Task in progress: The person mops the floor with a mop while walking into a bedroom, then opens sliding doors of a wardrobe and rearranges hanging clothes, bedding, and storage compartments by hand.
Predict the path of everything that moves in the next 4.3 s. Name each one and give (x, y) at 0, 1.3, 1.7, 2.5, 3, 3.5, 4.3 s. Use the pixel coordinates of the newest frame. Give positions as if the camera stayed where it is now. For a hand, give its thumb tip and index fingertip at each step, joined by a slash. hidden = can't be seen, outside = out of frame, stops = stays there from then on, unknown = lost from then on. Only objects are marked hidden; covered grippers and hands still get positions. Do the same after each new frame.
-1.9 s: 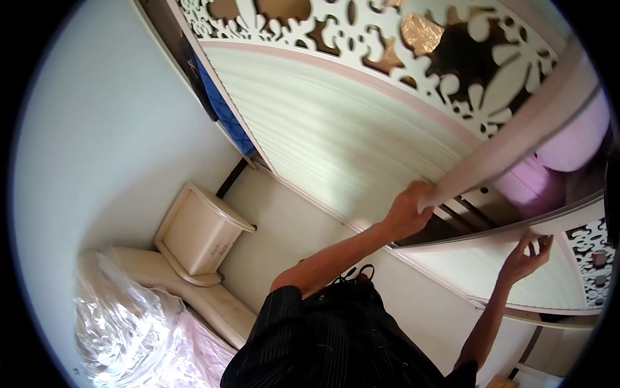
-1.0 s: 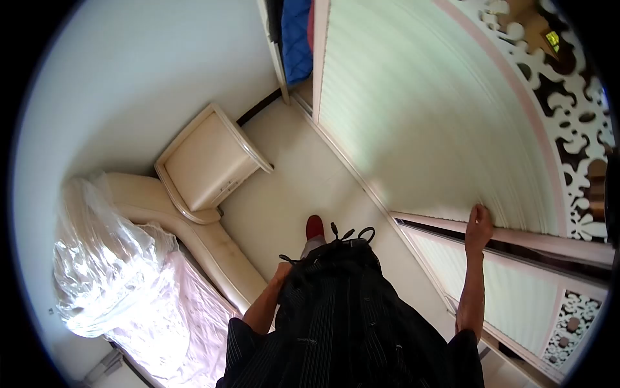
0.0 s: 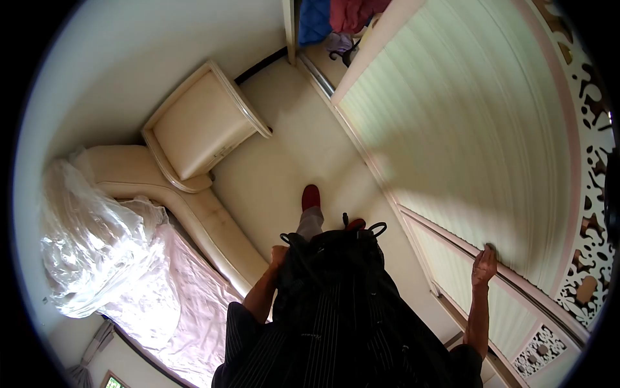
pale green sliding wardrobe door with floral lattice: (504, 155) (521, 185) (518, 188) (518, 188) (518, 188) (509, 191) (452, 139)
red, white and navy plaid jacket: hidden outside outside outside (515, 3) outside outside
left hand: (290, 250)/(285, 254) (259, 173)/(259, 175) (229, 144)/(228, 149) outside outside outside outside
right hand: (483, 250)/(486, 245) (418, 171)/(420, 173) (375, 178)/(378, 189) (375, 136)/(377, 139) (413, 38)/(438, 47) (434, 13)/(465, 30) (488, 82)/(514, 104)

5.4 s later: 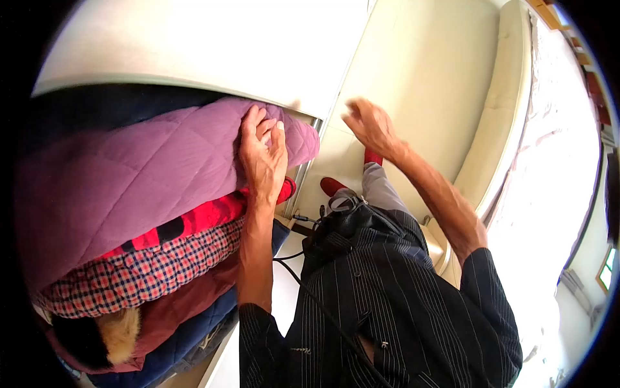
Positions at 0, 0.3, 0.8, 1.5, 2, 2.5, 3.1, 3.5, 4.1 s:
pale green sliding wardrobe door with floral lattice: (184, 44) (204, 20) (230, 7) outside (234, 4) outside outside outside (193, 12)
left hand: (280, 123)/(259, 107) (284, 98)/(276, 91) (288, 97)/(283, 87) (298, 98)/(289, 87) (304, 100)/(293, 94) (300, 121)/(288, 112) (291, 99)/(283, 100) (278, 135)/(254, 132) (244, 188)/(237, 192)
right hand: (348, 120)/(352, 109) (413, 198)/(417, 197) (407, 201)/(408, 202) (396, 227)/(396, 228) (396, 232)/(395, 233) (401, 221)/(402, 222) (434, 202)/(432, 204) (457, 179)/(455, 182) (458, 153)/(456, 157)

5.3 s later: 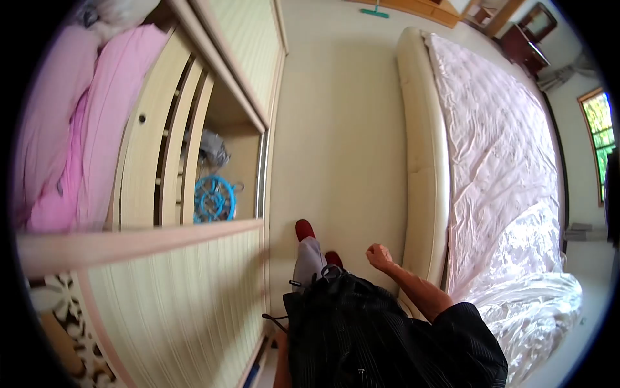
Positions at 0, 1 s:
left hand: (281, 323)/(285, 330) (305, 127)/(305, 131)
right hand: (368, 251)/(369, 252) (388, 165)/(389, 175)

